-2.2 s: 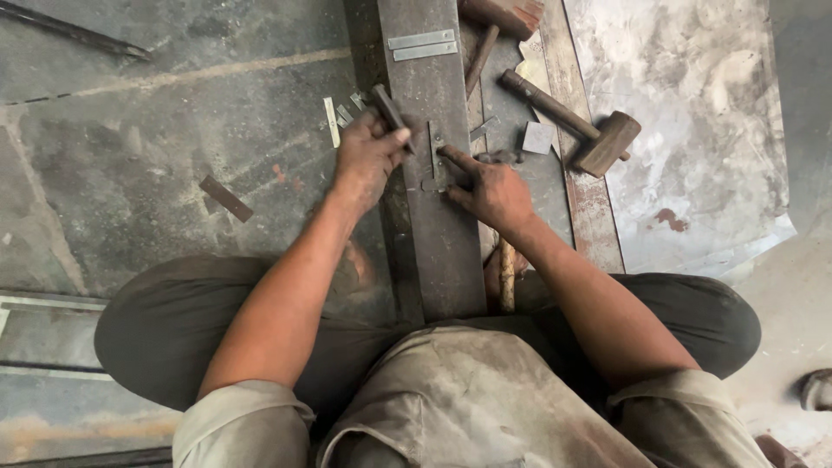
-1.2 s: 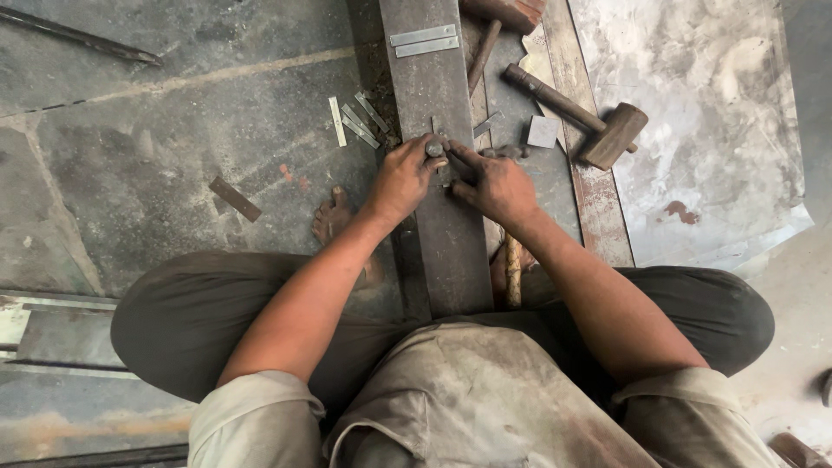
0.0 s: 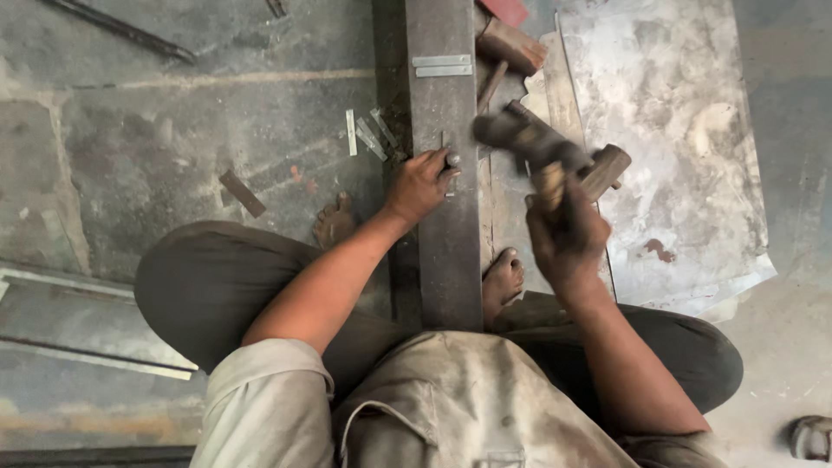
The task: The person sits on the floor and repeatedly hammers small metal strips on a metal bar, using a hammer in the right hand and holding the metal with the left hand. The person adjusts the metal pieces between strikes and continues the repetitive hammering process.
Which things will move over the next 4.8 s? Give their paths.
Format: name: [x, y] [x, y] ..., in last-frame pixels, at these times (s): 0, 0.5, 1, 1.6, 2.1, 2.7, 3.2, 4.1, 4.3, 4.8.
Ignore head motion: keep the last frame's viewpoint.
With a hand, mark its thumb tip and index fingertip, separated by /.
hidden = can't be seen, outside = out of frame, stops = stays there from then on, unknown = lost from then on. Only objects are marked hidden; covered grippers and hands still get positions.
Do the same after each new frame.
ball-peen hammer: [551, 175] [550, 223] [544, 238] [541, 238] [588, 183] [713, 251] [501, 181] [485, 200] [613, 219] [526, 178]
dark steel punch: [451, 160] [417, 142] [395, 159] [418, 128] [446, 148] [451, 152] [454, 157] [441, 158] [452, 158] [416, 141]
dull metal template: [447, 175] [433, 139] stops
left hand: [458, 171]/[448, 149] [446, 156]/[409, 128] [417, 179]/[393, 171] [436, 132]/[430, 132] [458, 161]/[449, 133] [460, 166]/[452, 137] [462, 168]/[457, 150] [449, 163]/[449, 142] [461, 169]/[453, 148] [440, 157]/[417, 143]
right hand: [535, 200]/[562, 169] [504, 244]/[522, 250] [476, 230]/[480, 227] [469, 230]/[473, 230] [520, 209]/[530, 214] [579, 231]/[587, 235] [507, 230]/[526, 219] [517, 242]/[531, 220] [551, 248]/[563, 237] [535, 228]/[553, 203]

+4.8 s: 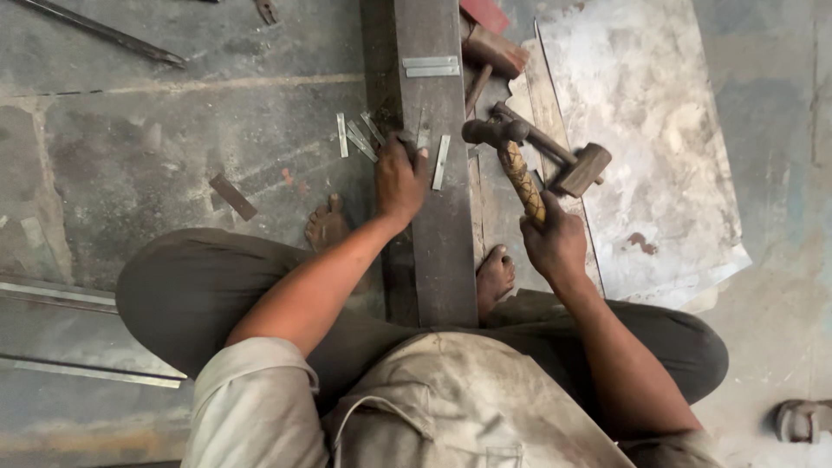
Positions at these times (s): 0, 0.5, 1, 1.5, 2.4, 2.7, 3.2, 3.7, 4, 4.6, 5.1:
ball-peen hammer: [516, 169] [485, 173] [509, 154] [507, 153] [492, 216] [492, 221] [492, 195] stops
dark steel punch: [407, 140] [390, 159] [392, 159] [392, 159] [392, 201] [337, 185] [412, 159] [367, 138] [386, 150] [427, 176] [425, 149]
dull metal template: [424, 133] [424, 133] [424, 133] [424, 133] [424, 133] [424, 133] hidden hidden hidden [451, 180] [444, 149]
small silver metal strip: [441, 162] [439, 163] [442, 168] [441, 172] [405, 212] [351, 201] [339, 145] stops
small silver metal strip: [433, 72] [433, 72] [433, 72] [433, 72] [433, 72] [433, 72] [433, 72] [447, 127] [441, 156] [442, 159] hidden
left hand: [430, 155]/[408, 142] [437, 183]/[381, 164] [443, 177]/[386, 167] [443, 178]/[387, 167] [392, 229]/[384, 215] [344, 215]/[327, 196] [432, 166]/[395, 147] [380, 154]/[364, 143] [404, 149]/[401, 143] [440, 189]/[428, 174] [436, 155]/[430, 134]
right hand: [525, 222]/[540, 197] [516, 213]/[516, 195] [517, 190]/[526, 177] [521, 202]/[526, 181] [482, 206]/[506, 188] [478, 197]/[497, 176] [432, 104]/[435, 68] [450, 142]/[450, 129] [444, 186]/[438, 169] [439, 214]/[454, 176] [443, 204]/[457, 175]

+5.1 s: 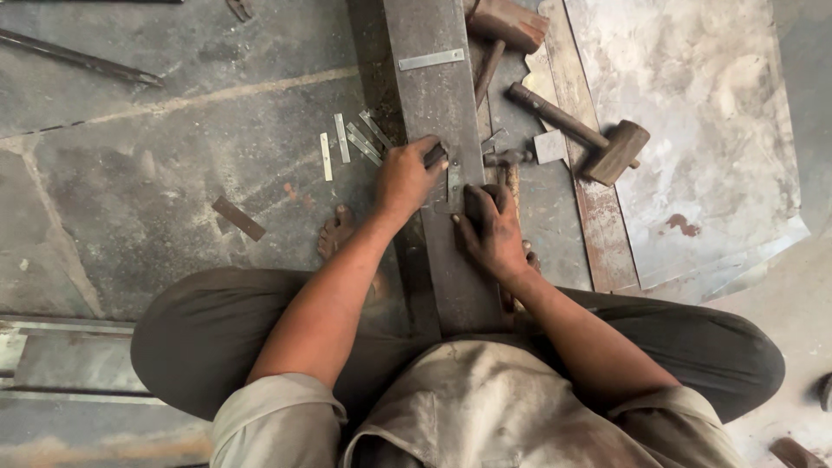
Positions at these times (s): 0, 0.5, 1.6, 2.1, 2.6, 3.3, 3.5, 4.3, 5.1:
left hand: [447, 161]/[437, 137] [452, 163]/[449, 137] [453, 165]/[446, 139] [452, 163]/[446, 139] [453, 165]/[445, 140] [452, 164]/[444, 140] [451, 163]/[444, 139] [439, 157]/[428, 142] [454, 182]/[451, 165]
right hand: [459, 217]/[472, 184] [462, 216]/[471, 185] [465, 216]/[469, 182] [468, 217]/[469, 183] [467, 215]/[468, 183] [468, 217]/[470, 177] [467, 217]/[463, 171] stops

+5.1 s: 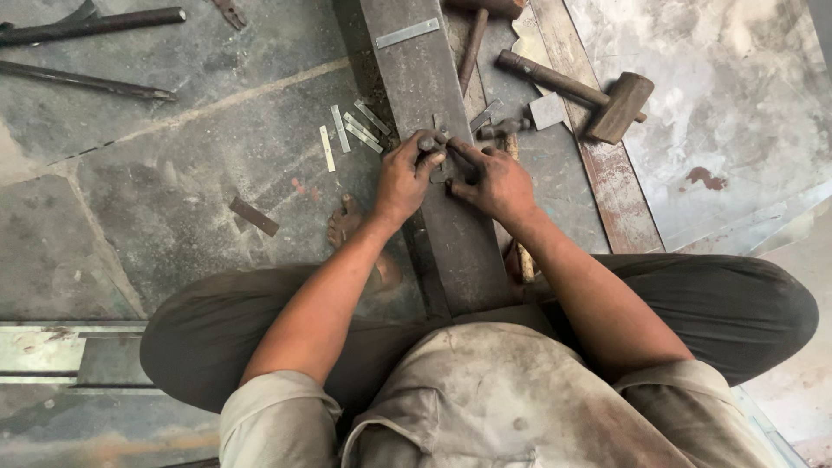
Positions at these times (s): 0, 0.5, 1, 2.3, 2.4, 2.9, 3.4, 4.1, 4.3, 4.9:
ball-peen hammer: [512, 151] [512, 151] [512, 151] [544, 156] [566, 174] [548, 220] [544, 176] [638, 210] [721, 274] [515, 159]
dark steel punch: [428, 143] [428, 143] [441, 146] [443, 177] [449, 193] [416, 144] [422, 137] [425, 135] [435, 137] [428, 136]
dull metal template: [441, 156] [441, 157] [441, 161] [435, 150] [438, 168] [445, 220] stops
left hand: [444, 154]/[440, 137] [444, 154]/[438, 134] [450, 156]/[440, 131] [450, 188]/[440, 166] [457, 204]/[447, 180] [434, 150]/[428, 140] [437, 144]/[433, 134] [442, 144]/[432, 134] stops
right hand: [455, 192]/[455, 140] [455, 192]/[455, 139] [490, 150]/[499, 114] [521, 196]/[534, 191] [527, 205]/[545, 211] [499, 222]/[506, 219] [509, 197]/[522, 214] [568, 205]/[568, 215] [644, 245]/[661, 232] [521, 199]/[544, 183]

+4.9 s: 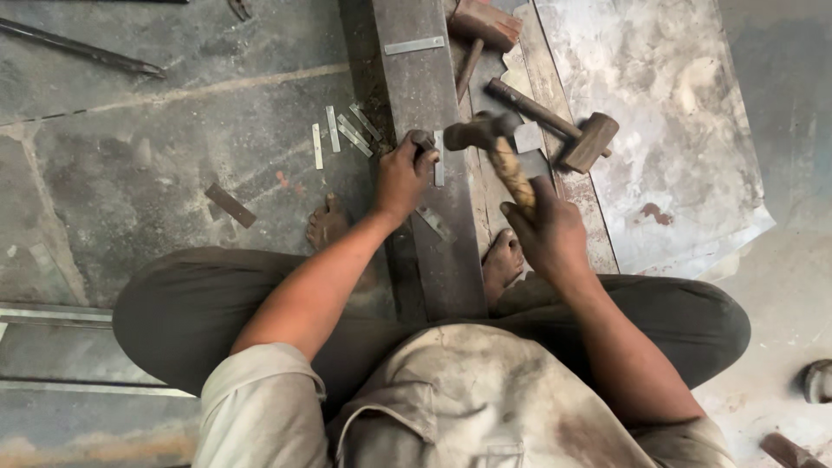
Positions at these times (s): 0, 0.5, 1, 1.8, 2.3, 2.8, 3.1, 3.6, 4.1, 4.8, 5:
ball-peen hammer: [507, 166] [768, 259] [501, 174] [494, 188] [502, 190] [491, 178] [477, 182] [519, 161] [518, 196] stops
dark steel punch: [421, 143] [428, 141] [439, 155] [409, 112] [408, 120] [352, 135] [377, 107] hidden hidden [404, 124] [424, 138]
dull metal template: [434, 222] [434, 222] [434, 222] [434, 222] [434, 222] [434, 222] [434, 222] [434, 222] [451, 230] [470, 236] [485, 205]
small silver metal strip: [439, 159] [439, 159] [439, 159] [439, 163] [440, 160] [345, 125] [327, 130] stops
small silver metal strip: [415, 45] [415, 45] [415, 45] [415, 45] [415, 45] [415, 45] [415, 45] [423, 57] [467, 153] [435, 154] [438, 152]
left hand: [436, 150]/[426, 140] [439, 151]/[430, 140] [445, 162]/[442, 143] [440, 142]/[398, 113] [446, 143]/[395, 114] [372, 139]/[347, 138] [390, 105]/[378, 103] [434, 75]/[436, 67] [454, 153]/[453, 149] [421, 134]/[403, 126] [441, 147]/[423, 118]
right hand: [506, 207]/[528, 194] [772, 333]/[820, 332] [530, 205]/[536, 187] [516, 203]/[517, 195] [518, 206]/[520, 193] [485, 207]/[492, 195] [474, 209]/[483, 192] [507, 186]/[507, 188] [462, 204]/[458, 181] [463, 233]/[473, 209] [489, 205]/[494, 188]

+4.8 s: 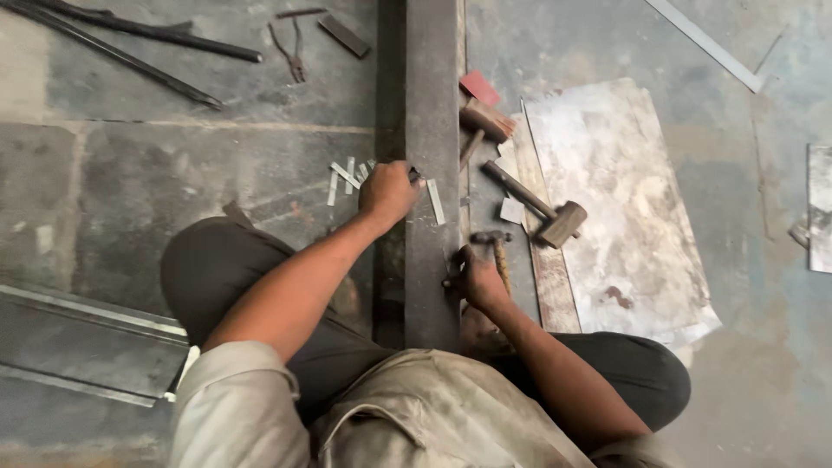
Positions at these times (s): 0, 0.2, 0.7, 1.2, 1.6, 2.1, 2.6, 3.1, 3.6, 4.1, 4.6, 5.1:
dark steel punch: [413, 174] [427, 192] [423, 206] [415, 197] stops
dull metal template: [455, 276] [472, 246] [461, 207] [434, 198] stops
small silver metal strip: [435, 202] [437, 205] [434, 218] [430, 210] [427, 217] [429, 211] hidden hidden hidden hidden hidden hidden
left hand: [426, 184]/[412, 176] [440, 202]/[429, 176] [434, 214]/[426, 191] [428, 205]/[427, 182] stops
right hand: [447, 280]/[459, 261] [474, 257]/[480, 242] [465, 230]/[472, 220] [438, 244]/[453, 221] [437, 243]/[444, 214] [440, 242]/[445, 213] stops

